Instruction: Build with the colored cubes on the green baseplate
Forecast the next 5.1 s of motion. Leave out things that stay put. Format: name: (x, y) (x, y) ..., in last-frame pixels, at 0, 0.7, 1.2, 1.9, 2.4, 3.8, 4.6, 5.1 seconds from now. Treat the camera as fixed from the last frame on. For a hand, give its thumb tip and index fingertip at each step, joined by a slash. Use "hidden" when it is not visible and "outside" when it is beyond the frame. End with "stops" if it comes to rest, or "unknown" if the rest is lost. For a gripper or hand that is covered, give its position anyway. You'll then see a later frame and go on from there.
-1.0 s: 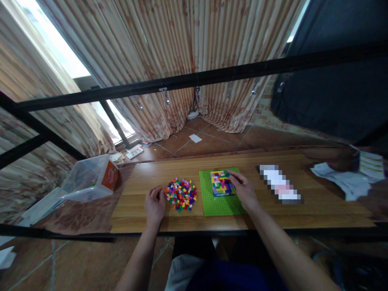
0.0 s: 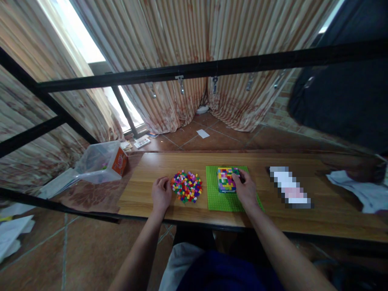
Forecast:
small building cube: hidden hidden (192, 177) (238, 180) (235, 176) (235, 173) hidden hidden
right hand: (234, 174)/(236, 170) (204, 180)/(199, 179) (193, 177)/(191, 180) (240, 179)/(239, 179) (237, 178)/(235, 177) (236, 174)/(237, 170) (203, 202)/(201, 199) (195, 203)/(194, 204)

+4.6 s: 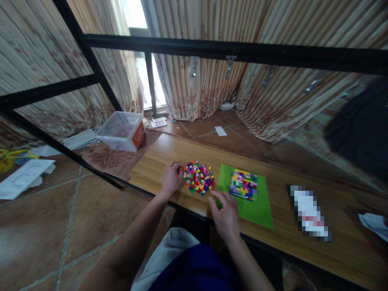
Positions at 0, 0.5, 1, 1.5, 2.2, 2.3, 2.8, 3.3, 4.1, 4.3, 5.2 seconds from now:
small building cube: hidden (202, 193) (248, 195) (254, 185) (259, 183) (255, 183) (254, 183) hidden hidden hidden hidden
right hand: (212, 197)/(209, 193) (203, 195)/(201, 196) (249, 197)/(249, 196) (257, 186)/(254, 185) (260, 183)/(259, 181) (258, 182)/(257, 180) (254, 181)/(257, 178) (264, 183)/(267, 180) (210, 189)/(205, 186) (208, 189)/(206, 187) (213, 191)/(209, 191)

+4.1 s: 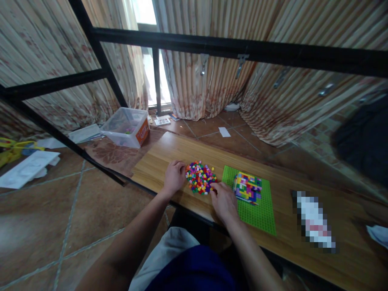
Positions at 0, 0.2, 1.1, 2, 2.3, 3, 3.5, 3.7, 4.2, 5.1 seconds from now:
small building cube: hidden (210, 189) (215, 191) (259, 189) (259, 189) (259, 188) hidden hidden hidden hidden
small building cube: hidden hidden hidden hidden hidden hidden hidden hidden (205, 193) (246, 183)
right hand: (213, 190)/(208, 187) (211, 190)/(208, 188) (216, 192)/(212, 192) (261, 188)/(260, 187) (259, 188)/(260, 188) (257, 188)/(259, 186) (221, 198)/(217, 197) (206, 196)/(201, 195) (206, 195)/(203, 199) (248, 184)/(244, 184)

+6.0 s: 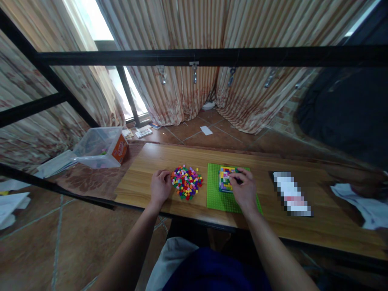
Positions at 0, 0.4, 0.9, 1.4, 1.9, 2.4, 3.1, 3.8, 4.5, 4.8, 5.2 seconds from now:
small building cube: hidden hidden hidden (196, 171) (224, 178) (224, 174) (231, 174) hidden hidden hidden hidden
small building cube: hidden hidden hidden hidden hidden hidden hidden hidden hidden (189, 168) (211, 176)
right hand: (231, 177)/(229, 178) (232, 176)/(229, 176) (201, 171)/(196, 172) (197, 172)/(194, 176) (227, 180)/(223, 178) (225, 177)/(224, 177) (232, 174)/(231, 173) (226, 173)/(232, 169) (192, 168)/(190, 169) (190, 167)/(188, 170) (212, 178)/(208, 178)

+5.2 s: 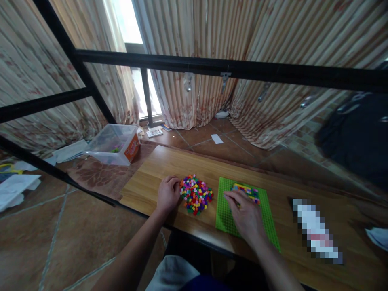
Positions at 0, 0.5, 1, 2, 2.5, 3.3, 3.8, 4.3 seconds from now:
small building cube: (225, 193) (235, 192) (238, 194) (237, 196) hidden hidden hidden hidden
small building cube: hidden hidden hidden hidden hidden hidden (211, 202) (258, 217)
right hand: (226, 197)/(221, 195) (236, 195)/(233, 193) (240, 201)/(235, 196) (237, 205)/(236, 195) (235, 206)/(240, 193) (212, 204)/(210, 200) (214, 207)/(209, 200) (260, 219)/(259, 217)

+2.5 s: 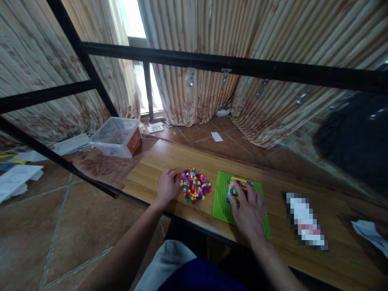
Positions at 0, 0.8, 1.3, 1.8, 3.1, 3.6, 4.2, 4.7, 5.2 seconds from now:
small building cube: hidden hidden (208, 192) (252, 207) (252, 195) stops
right hand: (231, 197)/(236, 185) (210, 195)/(208, 191) (211, 196)/(207, 191) (254, 208)/(253, 207) (253, 195)/(260, 189) (253, 195)/(256, 193) stops

